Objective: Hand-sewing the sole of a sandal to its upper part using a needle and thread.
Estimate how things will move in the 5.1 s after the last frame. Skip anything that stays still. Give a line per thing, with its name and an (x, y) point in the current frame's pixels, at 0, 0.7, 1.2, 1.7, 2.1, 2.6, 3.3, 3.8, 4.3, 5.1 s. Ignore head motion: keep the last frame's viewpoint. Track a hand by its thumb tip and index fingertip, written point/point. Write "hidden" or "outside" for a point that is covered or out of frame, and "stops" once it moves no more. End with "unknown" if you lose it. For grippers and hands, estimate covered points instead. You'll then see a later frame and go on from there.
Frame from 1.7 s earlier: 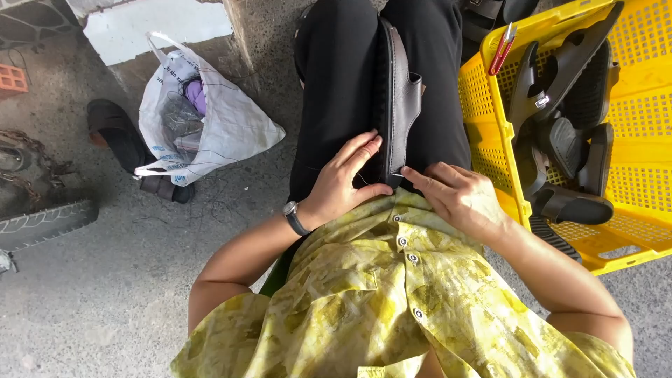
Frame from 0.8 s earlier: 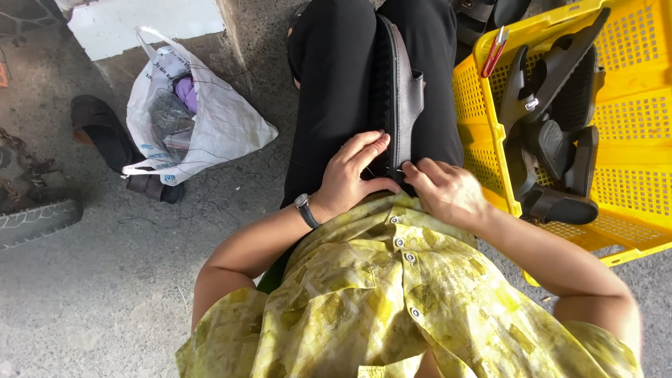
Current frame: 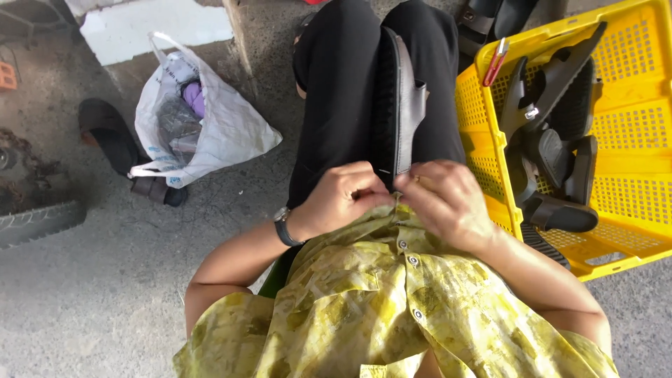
wooden-handled sewing awl: (401, 178) (398, 177) (413, 179) (597, 140) outside (431, 189) (410, 176) (409, 176) (405, 174) (416, 177)
thin black thread: hidden hidden hidden hidden (437, 173) (462, 163) hidden hidden hidden hidden
left hand: (398, 200)/(387, 198) (375, 185)/(385, 179) (380, 190)/(377, 171) (381, 184)/(379, 181) (379, 189)/(380, 185) (372, 184)/(370, 183) (399, 194)/(393, 146) (399, 193)/(393, 148) (403, 192)/(392, 151) (408, 181)/(404, 167)
right hand: (403, 194)/(397, 179) (399, 188)/(404, 177) (425, 191)/(414, 175) outside outside (419, 191)/(415, 176) (431, 184)/(409, 172) (431, 186)/(409, 175) (409, 183)/(406, 172) (445, 189)/(419, 169)

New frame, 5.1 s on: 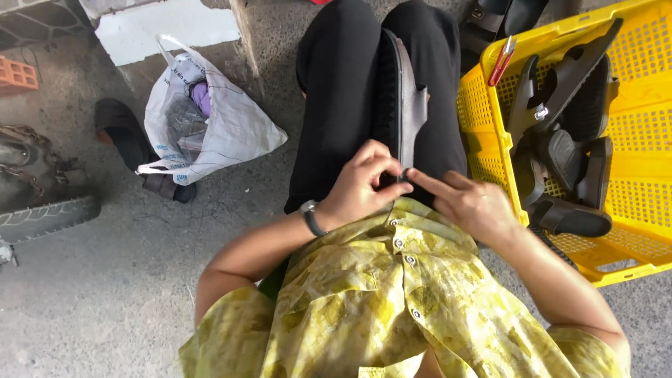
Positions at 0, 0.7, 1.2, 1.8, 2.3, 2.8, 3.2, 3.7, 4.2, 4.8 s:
wooden-handled sewing awl: (410, 178) (434, 199) (442, 206) (467, 217) (442, 178) (417, 181) (414, 185) stops
thin black thread: hidden (313, 171) (313, 170) (420, 196) (314, 171) stops
left hand: (403, 182)/(399, 168) (404, 199)/(397, 197) (410, 197)/(405, 193) (405, 186)/(400, 183) (398, 181)/(400, 186) (399, 181)/(394, 184) (397, 180)/(393, 183) (395, 184)/(393, 180) (396, 184)/(395, 177) (393, 189)/(388, 192)
right hand: (439, 191)/(413, 171) (410, 206)/(410, 200) (426, 208)/(412, 191) (443, 218)/(433, 209) (427, 183)/(438, 152) (419, 188)/(417, 180) (416, 191)/(414, 183) stops

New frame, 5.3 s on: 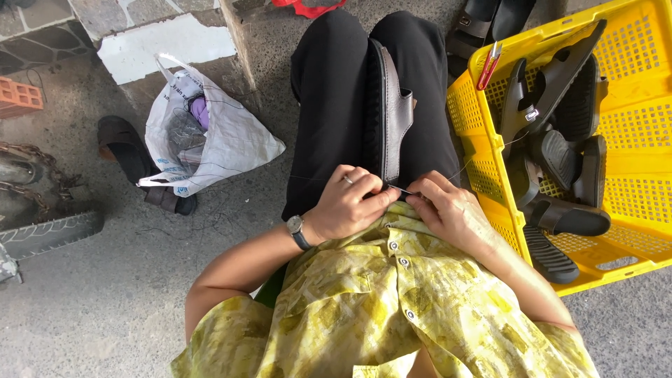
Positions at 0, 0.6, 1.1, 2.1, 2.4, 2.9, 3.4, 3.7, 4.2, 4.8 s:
wooden-handled sewing awl: (407, 192) (407, 192) (407, 192) (401, 186) (417, 175) (412, 186) (408, 190) (401, 192) (403, 190) (413, 188)
thin black thread: (307, 178) (307, 180) (306, 180) (306, 179) (305, 179) (458, 176) (459, 175) (457, 175) (457, 175) (556, 101)
left hand: (393, 197)/(393, 194) (386, 191)/(385, 183) (385, 187)/(384, 188) (385, 193)/(375, 191) (376, 189)/(371, 191) (366, 188)/(369, 182) (382, 188)/(376, 190) (382, 189)/(377, 189) (383, 190)/(378, 190) (380, 196)/(363, 173)
right hand: (410, 202)/(407, 191) (408, 201)/(406, 190) (407, 203)/(407, 191) (394, 193)/(395, 183) (403, 180)/(402, 174) (398, 187)/(398, 181) (398, 196)/(400, 180) (406, 201)/(401, 192) (408, 199)/(403, 189) (572, 156)/(547, 149)

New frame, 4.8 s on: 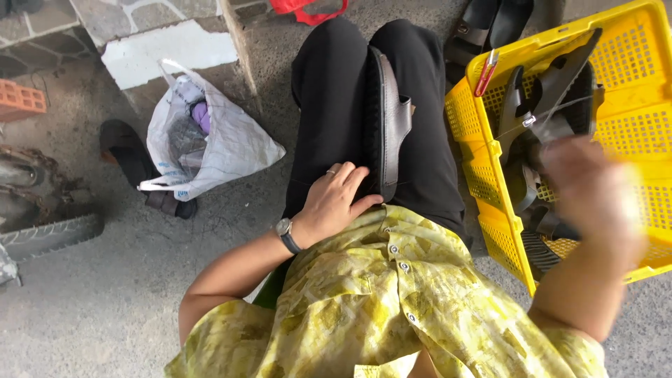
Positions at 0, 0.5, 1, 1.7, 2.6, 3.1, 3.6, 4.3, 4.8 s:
dark brown slide sandal: (386, 123) (390, 124) (386, 124) (376, 145) (393, 140) (389, 136) stops
wooden-handled sewing awl: (414, 193) (423, 192) (421, 189) (407, 228) (473, 184) (398, 200) stops
thin black thread: (556, 109) (369, 168) (463, 163) (450, 186) (363, 190) hidden hidden hidden hidden
left hand: (382, 200)/(365, 177) (338, 144)/(361, 156) (380, 197)/(360, 183) (371, 225)/(345, 221) (336, 164)/(342, 160) (388, 216)/(378, 176) (388, 214)/(381, 179) (387, 211)/(369, 195) (382, 204)/(375, 185)
right hand: (572, 163)/(547, 156) (414, 187)/(403, 181) (401, 191)/(398, 185) (382, 231)/(377, 225) (454, 194)/(461, 176) (415, 213)/(396, 197) (420, 210)/(397, 196) (402, 209)/(403, 198) (411, 209)/(399, 192)

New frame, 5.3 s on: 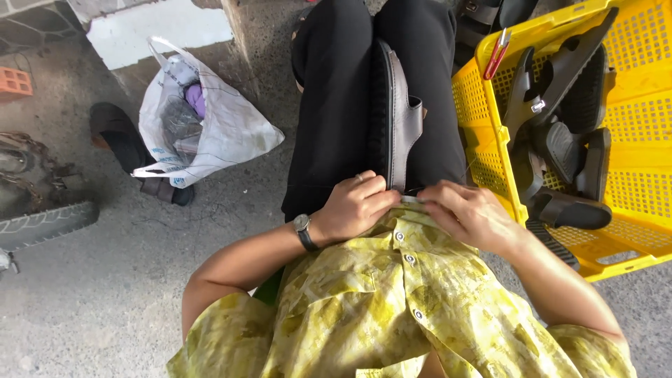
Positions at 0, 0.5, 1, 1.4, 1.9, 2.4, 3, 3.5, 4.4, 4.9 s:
wooden-handled sewing awl: (414, 200) (425, 196) (435, 192) (410, 189) (403, 184) (397, 182) (397, 187) (436, 189) (462, 176) (413, 190)
thin black thread: hidden hidden (372, 181) (454, 163) (450, 168) (450, 168) (443, 175) (422, 184) (449, 194) (401, 190)
left hand: (397, 200)/(399, 198) (388, 209)/(375, 184) (356, 170)/(366, 176) (363, 178)/(347, 167) (386, 196)/(383, 154) (391, 193)/(387, 154) (377, 188)/(376, 173) (403, 193)/(407, 179) (399, 204)/(400, 199) (397, 201)/(393, 198)
right hand: (427, 211)/(419, 194) (547, 149)/(544, 141) (415, 206)/(409, 197) (405, 196)/(398, 179) (422, 194)/(400, 181) (405, 194)/(395, 180) (399, 198)/(399, 182) (455, 204)/(430, 189) (464, 190)/(465, 188) (421, 195)/(421, 194)

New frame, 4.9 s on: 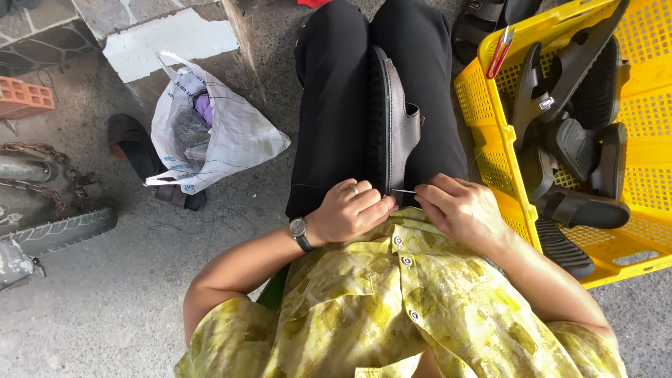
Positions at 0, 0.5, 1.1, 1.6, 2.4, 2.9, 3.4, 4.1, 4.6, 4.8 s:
wooden-handled sewing awl: (412, 192) (423, 199) (436, 208) (404, 187) (395, 181) (408, 187) (417, 188) (427, 197) (434, 204) (433, 199)
thin black thread: (401, 192) (369, 190) (362, 183) (355, 174) hidden hidden hidden hidden (369, 172) hidden
left hand: (394, 204)/(391, 202) (378, 209)/(363, 189) (369, 190)/(368, 188) (322, 128)/(308, 132) (388, 196)/(383, 157) (372, 193)/(380, 195) (397, 194)/(386, 178) (389, 215)/(388, 204) (331, 146)/(363, 159) (373, 194)/(372, 186)
right hand: (419, 198)/(419, 197) (566, 145)/(560, 139) (414, 219)/(405, 198) (423, 194)/(405, 180) (411, 197)/(396, 180) (410, 198)/(404, 180) (446, 202)/(420, 181) (534, 149)/(531, 151) (414, 210)/(410, 201) (413, 209)/(410, 200)

